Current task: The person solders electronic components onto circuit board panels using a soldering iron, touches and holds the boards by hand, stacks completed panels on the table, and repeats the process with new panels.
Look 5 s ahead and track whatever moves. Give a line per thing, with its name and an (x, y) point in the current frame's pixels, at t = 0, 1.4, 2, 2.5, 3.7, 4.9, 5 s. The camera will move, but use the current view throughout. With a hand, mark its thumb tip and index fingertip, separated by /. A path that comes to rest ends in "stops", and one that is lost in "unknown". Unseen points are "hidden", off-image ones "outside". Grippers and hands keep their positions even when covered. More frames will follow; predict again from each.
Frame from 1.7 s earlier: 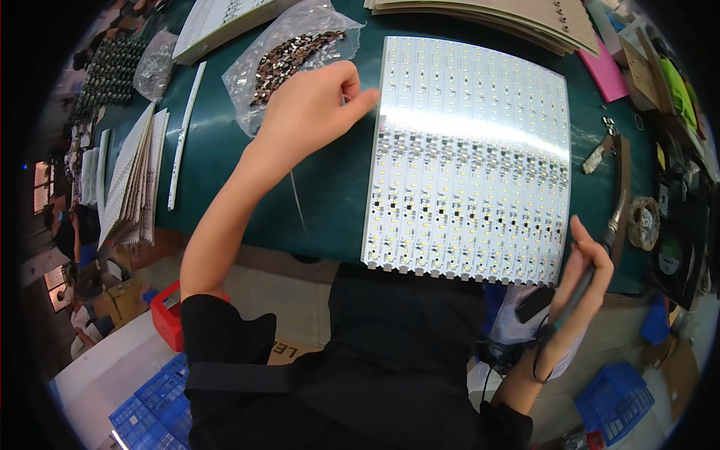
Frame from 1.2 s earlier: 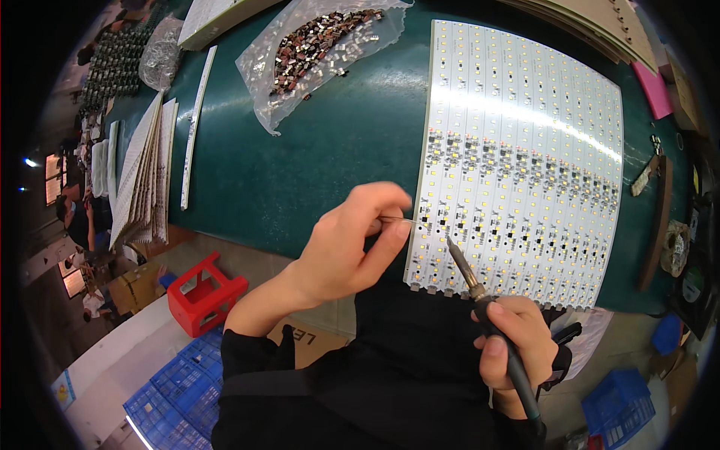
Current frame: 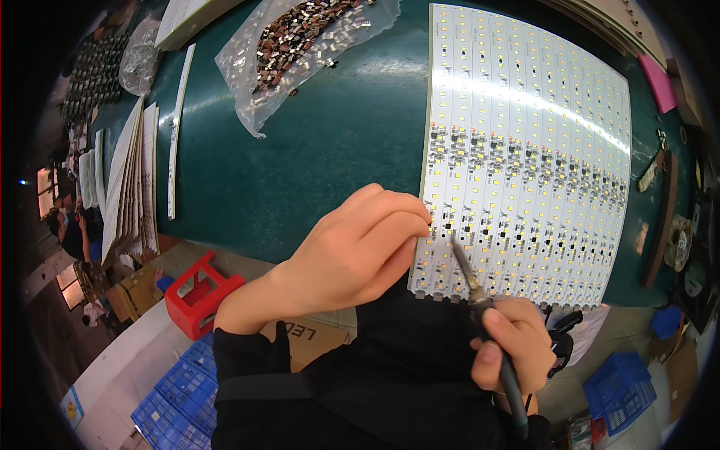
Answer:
soldering iron: (487, 318) (514, 318) (509, 312) (526, 319) (539, 320) stops
thin solder wire: (431, 233) (451, 239) (468, 236) (473, 244) (495, 245) stops
left hand: (408, 238)/(421, 230) (427, 241)/(443, 235) (445, 239)/(462, 231) (451, 247)/(472, 239) (468, 251)/(488, 243) (480, 245)/(498, 238) (478, 241)/(495, 237)
right hand: (481, 340)/(485, 311) (506, 339)/(514, 309) (506, 330)/(508, 302) (519, 339)/(531, 310) (534, 339)/(544, 312) (541, 338)/(548, 312) (535, 333)/(540, 309)

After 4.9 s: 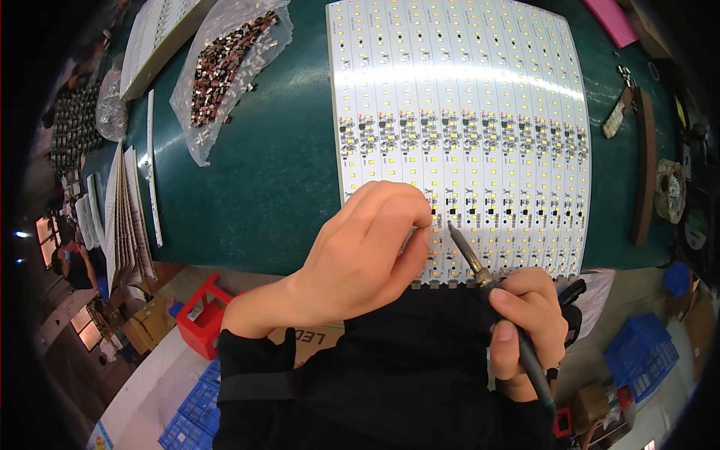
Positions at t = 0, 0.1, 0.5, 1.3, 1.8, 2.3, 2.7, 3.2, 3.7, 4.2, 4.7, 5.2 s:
soldering iron: (495, 298) (490, 295) (515, 299) (529, 298) (524, 294) (540, 297) (527, 292) (656, 263) (543, 300) (536, 293) (556, 293) (549, 291)
thin solder wire: (429, 228) (431, 224) (441, 224) (457, 227) (473, 223) (472, 223) (471, 221) (470, 226) (481, 222) (492, 218) (499, 224) (508, 223)
left hand: (416, 228)/(426, 218) (414, 224)/(423, 217) (421, 229)/(432, 217) (429, 231)/(445, 219) (450, 227)/(467, 216) (442, 229)/(465, 216) (447, 224)/(465, 217) (439, 226)/(454, 216) (459, 224)/(478, 217) (463, 225)/(486, 219) (478, 228)/(500, 212) (486, 226)/(504, 216)
right hand: (499, 320)/(498, 291) (493, 315)/(489, 288) (515, 322)/(518, 293) (528, 322)/(535, 286) (522, 314)/(526, 283) (539, 321)/(547, 288) (527, 312)/(526, 280) (663, 235)/(670, 230) (550, 327)/(563, 301) (538, 309)/(553, 289) (552, 313)/(573, 293) (546, 310)/(563, 291)

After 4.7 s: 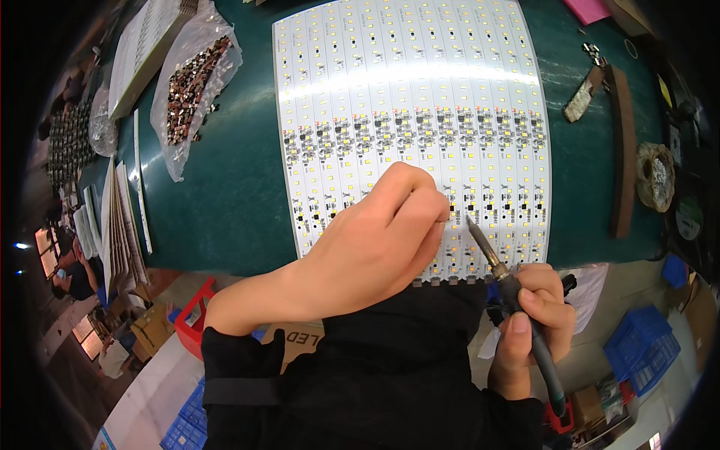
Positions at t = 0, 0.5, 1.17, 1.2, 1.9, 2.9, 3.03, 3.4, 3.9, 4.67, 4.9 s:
soldering iron: (512, 292) (502, 290) (520, 290) (520, 290) (543, 291) (552, 288) (551, 286) (554, 287) (564, 289) (577, 288) (577, 284)
thin solder wire: (443, 222) (456, 220) (469, 219) (469, 219) (482, 218) (502, 217) (504, 215) (509, 216) (517, 214) (530, 214) (535, 211)
left hand: (424, 227)/(441, 209) (434, 224)/(448, 213) (451, 221)/(462, 211) (451, 222)/(463, 211) (455, 226)/(474, 214) (485, 219)/(497, 211) (485, 217)/(497, 211) (484, 224)/(503, 214) (501, 213)/(511, 208) (508, 219)/(522, 208) (517, 213)/(528, 208)
right hand: (509, 313)/(529, 292) (500, 310)/(516, 291) (518, 308)/(536, 289) (519, 308)/(536, 289) (540, 313)/(558, 292) (551, 306)/(566, 288) (550, 304)/(565, 286) (556, 308)/(570, 288) (563, 305)/(577, 287) (580, 310)/(590, 288) (577, 302)/(590, 281)

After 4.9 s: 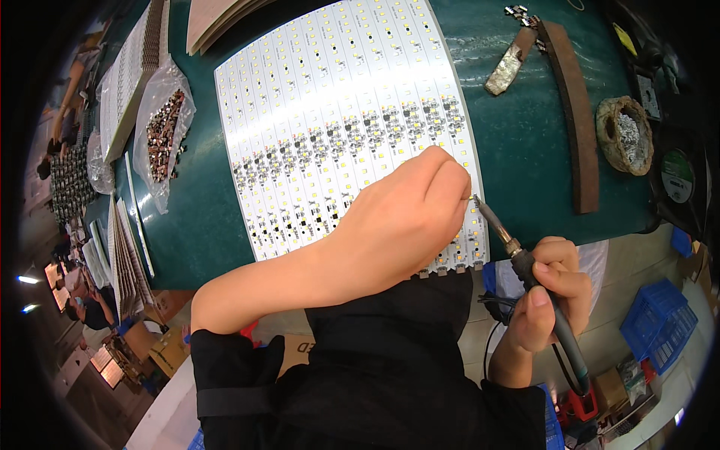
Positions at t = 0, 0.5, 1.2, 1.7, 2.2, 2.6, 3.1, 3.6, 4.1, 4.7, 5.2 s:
LED circuit board panel, white front and pink back: (349, 135) (349, 135) (349, 135) (372, 136) (158, 271) (249, 227) (250, 243) (224, 230) (106, 145) (107, 243) (104, 272)
soldering iron: (528, 271) (554, 270) (567, 253) (603, 300) hidden hidden outside outside (309, 387) (583, 120) outside
thin solder wire: (468, 198) (473, 201) (343, 249) (280, 273) (328, 189) hidden hidden hidden hidden hidden hidden
left hand: (450, 203)/(456, 195) (445, 210)/(455, 202) (391, 232)/(416, 213) (245, 204)/(223, 175) (158, 173)/(200, 126) (159, 204)/(182, 156) (167, 199)/(193, 152) (150, 206)/(172, 151) (181, 311)/(169, 273) (108, 283)/(110, 281) (111, 319)/(110, 313)
right hand: (530, 290)/(543, 266) (561, 296)/(569, 266) (534, 240)/(549, 230) (559, 299)/(601, 294) outside outside outside outside (190, 333)/(186, 281) (548, 120)/(541, 91) outside

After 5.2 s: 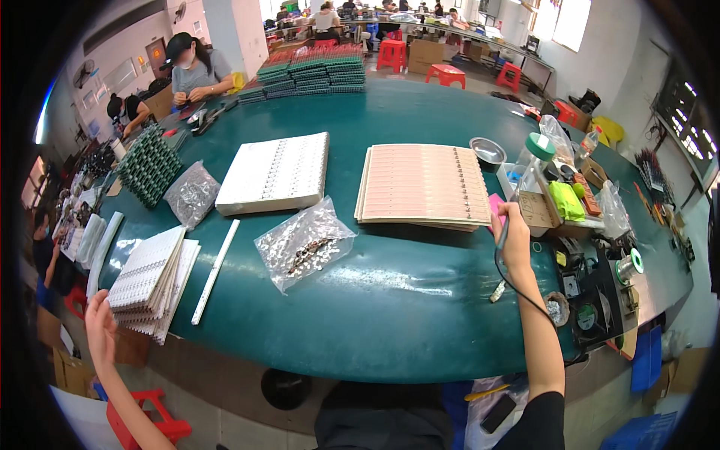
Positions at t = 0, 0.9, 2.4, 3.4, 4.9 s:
LED circuit board panel, white front and pink back: (423, 183) (418, 179) (425, 345) (429, 336) (432, 325)
soldering iron: (503, 231) (489, 215) (555, 381) (562, 371) (571, 362)
thin solder wire: hidden (312, 310) (334, 317) (357, 328) (347, 322)
left hand: (105, 302)/(107, 297) (356, 191)/(354, 191) (330, 338)/(337, 308) (378, 342)/(390, 325) (353, 320)/(364, 314)
right hand: (492, 215)/(499, 211) (479, 205)/(487, 201) (514, 377)/(531, 371) (526, 362)/(547, 356) (530, 360)/(553, 350)

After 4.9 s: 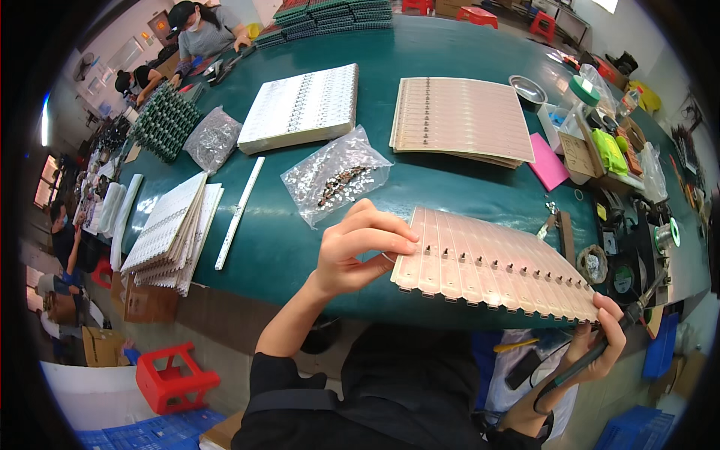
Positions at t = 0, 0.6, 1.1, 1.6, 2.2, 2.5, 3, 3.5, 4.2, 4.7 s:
LED circuit board panel, white front and pink back: (493, 261) (495, 263) (512, 269) (511, 267) (504, 264) (511, 263) (507, 265) (510, 270) (518, 268) (508, 268)
soldering iron: (619, 326) (618, 326) (617, 327) (583, 279) (576, 274) (584, 271) (574, 276) (625, 288) (601, 286) (600, 281)
thin solder wire: (388, 258) (368, 259) (373, 287) (372, 278) (374, 272) (375, 268) (373, 272) (369, 275) (374, 273) (378, 273)
left hand: (395, 255)/(409, 248) (397, 258)/(396, 247) (401, 286)/(392, 259) (403, 281)/(389, 258) (407, 277)/(393, 254) (407, 273)/(392, 250) (405, 272)/(391, 251) (405, 275)/(386, 252) (406, 278)/(391, 254) (408, 279)/(397, 255)
right hand: (579, 317)/(603, 309) (572, 319)/(597, 313) (569, 320)/(593, 319) (553, 336)/(585, 308) (561, 325)/(575, 307) (561, 326)/(581, 306) (553, 329)/(570, 307) (578, 348)/(614, 317) (564, 344)/(597, 317) (570, 332)/(591, 311)

